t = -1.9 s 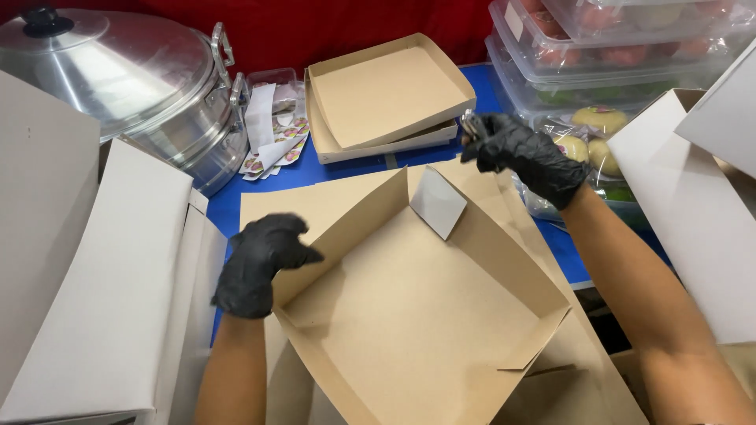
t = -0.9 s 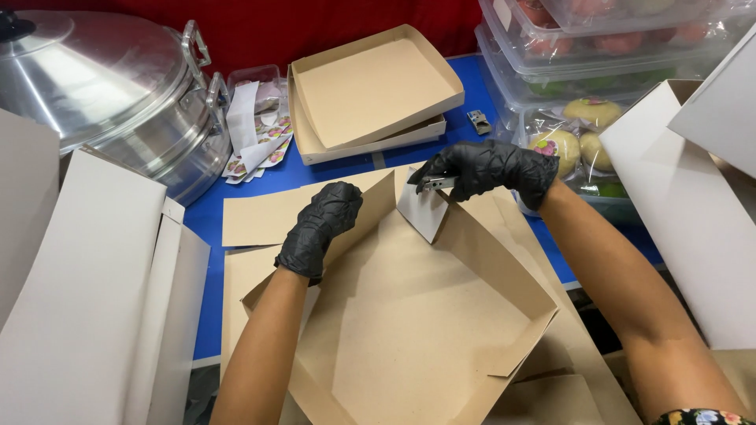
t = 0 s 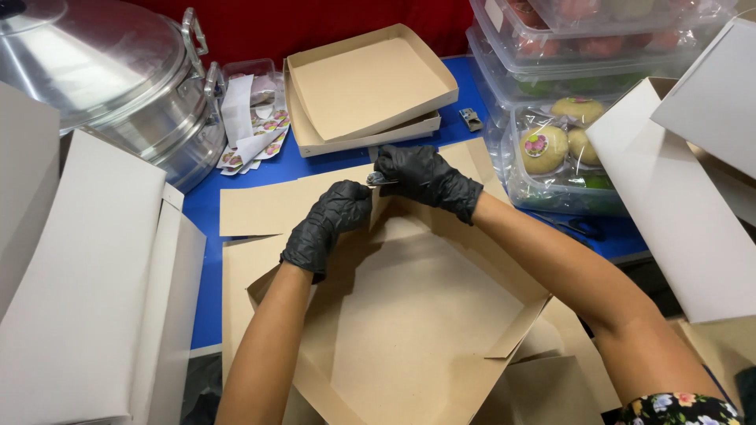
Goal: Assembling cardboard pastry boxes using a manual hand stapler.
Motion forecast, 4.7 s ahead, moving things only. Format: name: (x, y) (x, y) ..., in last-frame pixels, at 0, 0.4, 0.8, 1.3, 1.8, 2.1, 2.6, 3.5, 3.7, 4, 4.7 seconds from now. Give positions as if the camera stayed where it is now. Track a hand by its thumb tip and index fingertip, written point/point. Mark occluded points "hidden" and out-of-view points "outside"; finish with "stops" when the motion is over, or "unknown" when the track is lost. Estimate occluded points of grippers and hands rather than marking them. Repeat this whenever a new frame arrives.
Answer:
metal hand stapler: (383, 178) (382, 177) (388, 177) (420, 169) (416, 163) (444, 142) (463, 179) (471, 157) (465, 158) (452, 124) (411, 156)
deep cardboard pastry box: (402, 307) (402, 301) (405, 298) (400, 303) (399, 301) (391, 296) (393, 291) (400, 292) (398, 296) (396, 292) (397, 299)
left hand: (377, 215)/(371, 199) (370, 197)/(366, 188) (371, 200)/(368, 185) (391, 188)/(388, 184) (384, 188)/(390, 183) (382, 185)/(388, 179) (384, 188)/(388, 182) (385, 188)/(389, 179) (386, 186)/(389, 178) (384, 191)/(389, 182) (382, 193)/(388, 183)
right hand: (378, 196)/(378, 172) (378, 195)/(373, 169) (388, 185)/(390, 174) (413, 177)/(423, 171) (401, 170)/(410, 161) (428, 144)/(439, 141) (477, 161)/(461, 165) (489, 155)/(473, 150) (486, 154)/(467, 147) (446, 128)/(445, 113) (396, 179)/(399, 164)

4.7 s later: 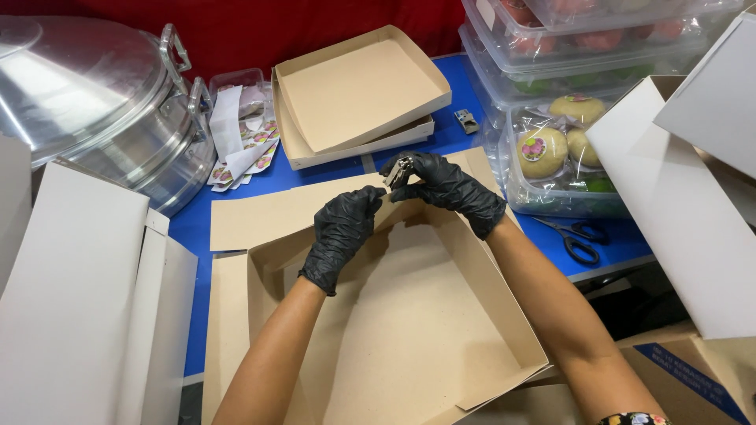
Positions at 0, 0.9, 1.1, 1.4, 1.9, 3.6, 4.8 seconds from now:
metal hand stapler: (399, 171) (393, 176) (395, 177) (393, 178) (396, 174) (375, 244) (373, 190)
deep cardboard pastry box: (392, 319) (397, 314) (397, 314) (397, 314) (397, 314) (354, 29) (379, 62)
flat cardboard box blank: (248, 228) (248, 228) (248, 228) (248, 228) (248, 228) (248, 228) (382, 292)
left hand: (372, 208)/(378, 197) (401, 195)/(383, 169) (404, 196)/(388, 181) (402, 195)/(388, 183) (397, 217)/(392, 177) (306, 37)/(294, 41) (342, 196)/(333, 179)
right hand: (385, 196)/(387, 180) (389, 198)/(377, 164) (392, 194)/(381, 165) (395, 193)/(384, 169) (388, 192)/(394, 179) (384, 238)/(381, 230) (363, 195)/(369, 178)

